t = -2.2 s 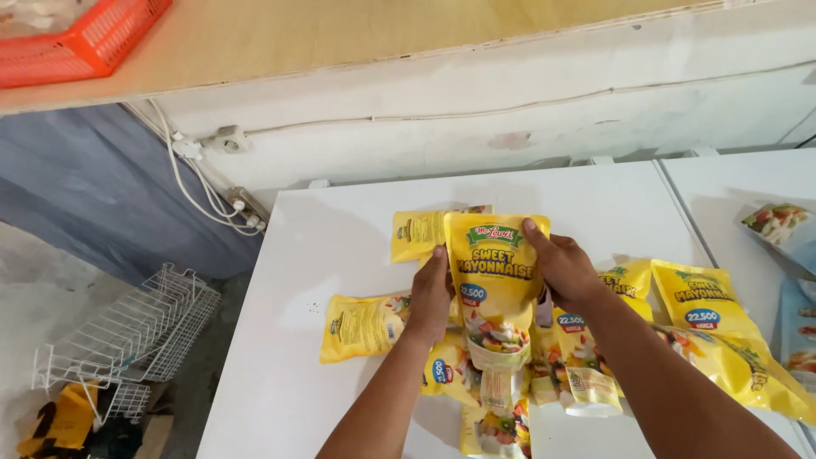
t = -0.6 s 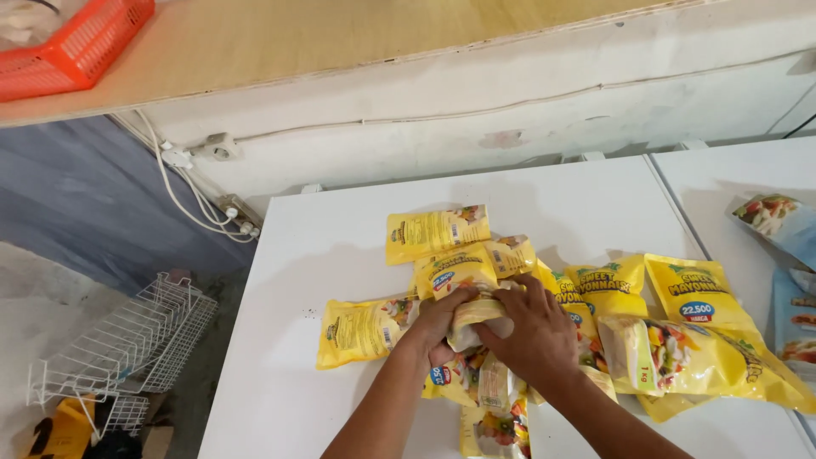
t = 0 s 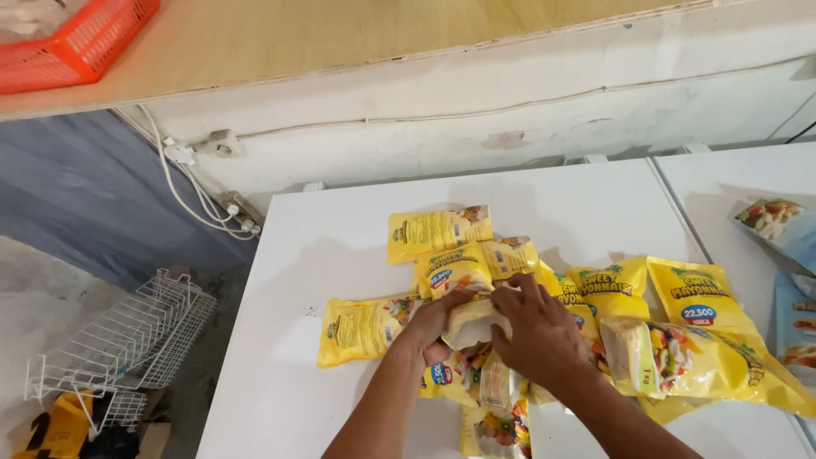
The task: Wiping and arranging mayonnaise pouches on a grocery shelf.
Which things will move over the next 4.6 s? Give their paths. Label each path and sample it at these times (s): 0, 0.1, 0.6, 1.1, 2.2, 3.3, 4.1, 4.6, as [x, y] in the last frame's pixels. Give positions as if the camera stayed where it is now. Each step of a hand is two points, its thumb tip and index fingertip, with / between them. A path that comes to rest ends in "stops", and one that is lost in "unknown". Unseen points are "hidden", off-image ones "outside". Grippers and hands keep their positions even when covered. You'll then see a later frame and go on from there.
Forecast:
yellow mayonnaise pouch: [460, 291] [456, 286] [455, 285] [453, 287] [475, 306] [482, 208] outside hidden
mauve wiping cloth: [482, 331] [486, 314] [541, 341] [485, 319] [540, 376] [573, 309] outside outside
left hand: [467, 291]/[474, 291] [463, 285]/[477, 293] [465, 290]/[476, 297] [458, 289]/[472, 295] [460, 297]/[474, 303] [480, 218]/[477, 205] outside unknown
right hand: [493, 330]/[498, 302] [479, 341]/[486, 323] [470, 355]/[454, 333] [484, 340]/[472, 324] [503, 309]/[486, 310] [520, 215]/[500, 208] outside unknown

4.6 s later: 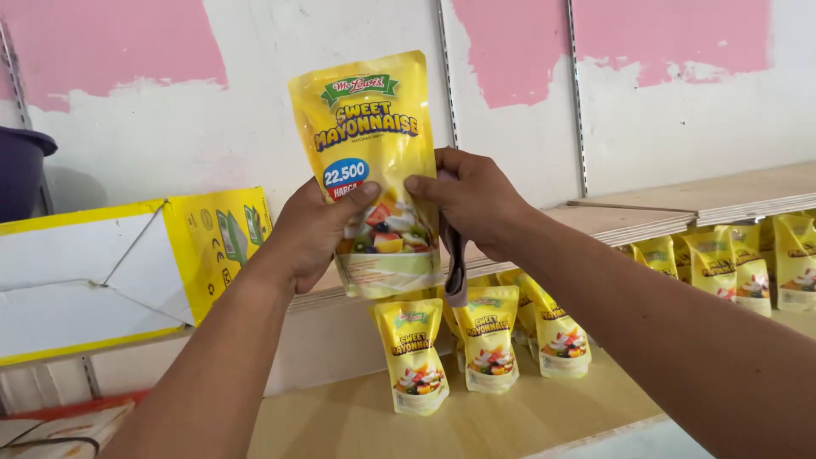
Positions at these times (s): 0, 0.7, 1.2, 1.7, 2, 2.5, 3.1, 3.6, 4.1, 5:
yellow mayonnaise pouch: [371, 176] [344, 182] [337, 184] [326, 187] [318, 190] [312, 194] [308, 194] [305, 193] [303, 194] [296, 188]
mauve wiping cloth: [454, 261] [423, 233] [461, 228] [463, 240] [464, 246] [465, 252] [463, 254] [465, 254] [463, 255] [378, 260]
yellow and white cardboard box: [127, 272] [127, 272] [127, 272] [127, 272] [127, 272] [127, 272] [88, 255] [74, 257] [72, 262] outside
left hand: [375, 186]/[380, 182] [302, 151]/[322, 152] [322, 190]/[301, 194] [344, 257]/[328, 240] [334, 249]/[320, 244] [325, 249]/[305, 244] [326, 245]/[280, 223] [331, 223]/[266, 202] [331, 223]/[272, 202] [257, 183]/[282, 196]
right hand: [409, 181]/[406, 181] [381, 165]/[380, 176] [374, 186]/[390, 195] [367, 261]/[375, 229] [364, 261]/[388, 260] [361, 262]/[380, 268] [360, 261]/[376, 267] [361, 260]/[377, 266] [361, 260]/[377, 266] [281, 297]/[287, 267]

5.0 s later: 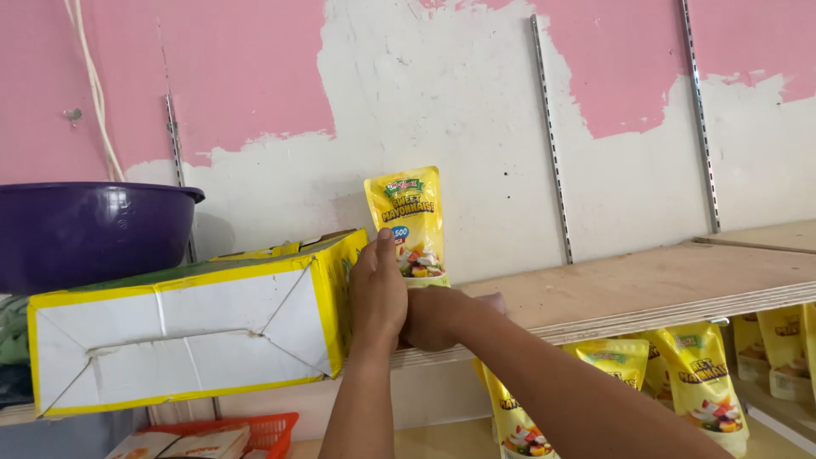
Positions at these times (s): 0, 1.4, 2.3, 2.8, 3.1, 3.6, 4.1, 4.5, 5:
mauve wiping cloth: [491, 303] hidden [432, 313] [505, 270] [501, 280] [503, 287] [496, 277] [599, 225] [633, 265]
yellow and white cardboard box: [198, 325] [199, 324] [228, 314] [189, 330] stops
left hand: [385, 230]/[400, 239] [395, 243]/[409, 275] [389, 242]/[410, 265] [409, 247]/[405, 273] [415, 247]/[407, 272] [430, 254]/[412, 275] [427, 254]/[411, 274] [433, 258]/[416, 278] [418, 265]/[400, 285]
right hand: [397, 338]/[398, 306] [415, 329]/[413, 327] [440, 319]/[450, 321] [486, 275]/[524, 269] [493, 272]/[470, 266] [473, 282]/[484, 284] [559, 279]/[533, 273] [614, 225]/[619, 227] [662, 267]/[635, 268]

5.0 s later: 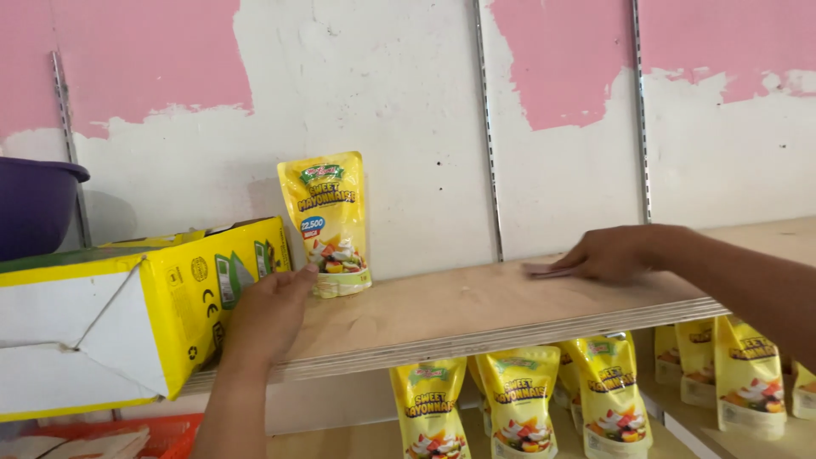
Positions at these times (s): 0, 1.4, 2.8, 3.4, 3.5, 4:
mauve wiping cloth: [551, 270] [587, 247] [572, 239] [554, 221] [572, 219] [577, 233]
right hand: [576, 274]/[554, 274] [608, 223]/[578, 230] [583, 216]/[580, 213] [566, 211]/[568, 215] [582, 211]/[586, 224] [596, 225]/[575, 223]

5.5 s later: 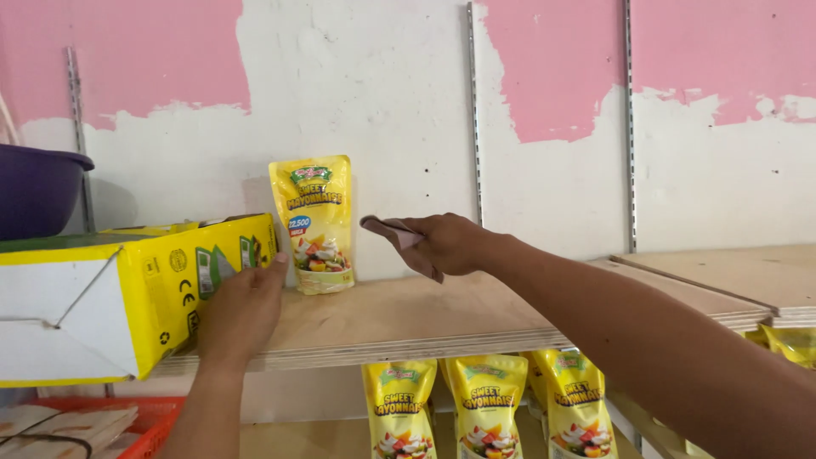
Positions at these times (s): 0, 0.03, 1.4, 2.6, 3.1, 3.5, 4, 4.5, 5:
mauve wiping cloth: [405, 242] [400, 244] [579, 242] [617, 262] [689, 298] [671, 302] [538, 274] [583, 294] [449, 268]
left hand: [279, 256]/[273, 285] [281, 257]/[274, 285] [282, 266]/[269, 282] [281, 269]/[260, 282] [279, 271]/[262, 288] [282, 273]/[263, 289] [282, 273]/[261, 287] [284, 269]/[266, 283] [234, 247]/[261, 262]
right hand: [407, 245]/[381, 223] [404, 248]/[381, 229] [573, 242]/[574, 246] [610, 245]/[591, 246] [623, 250]/[620, 257] [614, 253]/[593, 262] [554, 250]/[524, 262] [541, 278]/[552, 282] [459, 278]/[464, 270]

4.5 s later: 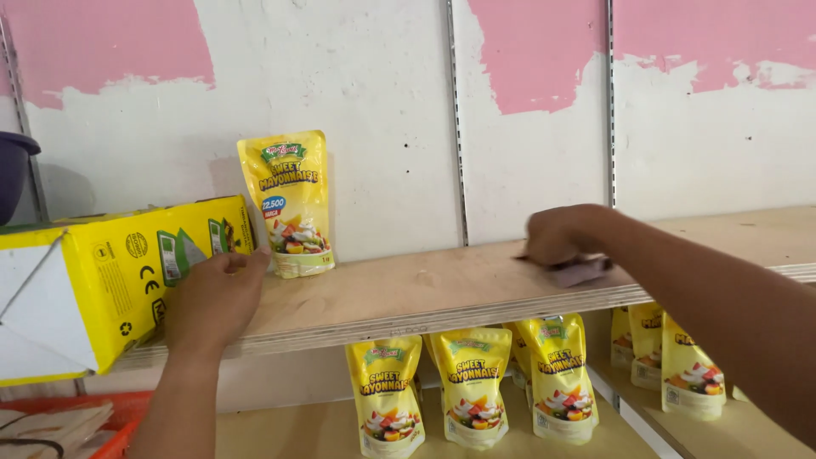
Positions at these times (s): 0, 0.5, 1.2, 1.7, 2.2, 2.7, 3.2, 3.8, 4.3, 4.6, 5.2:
mauve wiping cloth: [574, 269] [439, 247] [271, 264] [257, 288] [238, 320] [165, 337] [269, 379] outside outside outside outside
yellow and white cardboard box: [102, 291] [102, 291] [44, 284] [48, 282] [33, 281] [39, 277] [60, 275] [60, 275] hidden hidden hidden
left hand: [265, 254]/[247, 269] [209, 231]/[240, 247] [148, 223]/[160, 226] [122, 254]/[139, 249] [112, 231]/[131, 236] [93, 229]/[127, 232] [102, 322]/[141, 299] outside outside outside outside
right hand: [532, 255]/[543, 258] [450, 257]/[455, 248] [295, 278]/[287, 268] [260, 286]/[259, 283] [258, 308]/[253, 305] [189, 321]/[185, 315] [284, 354]/[281, 351] outside outside outside outside

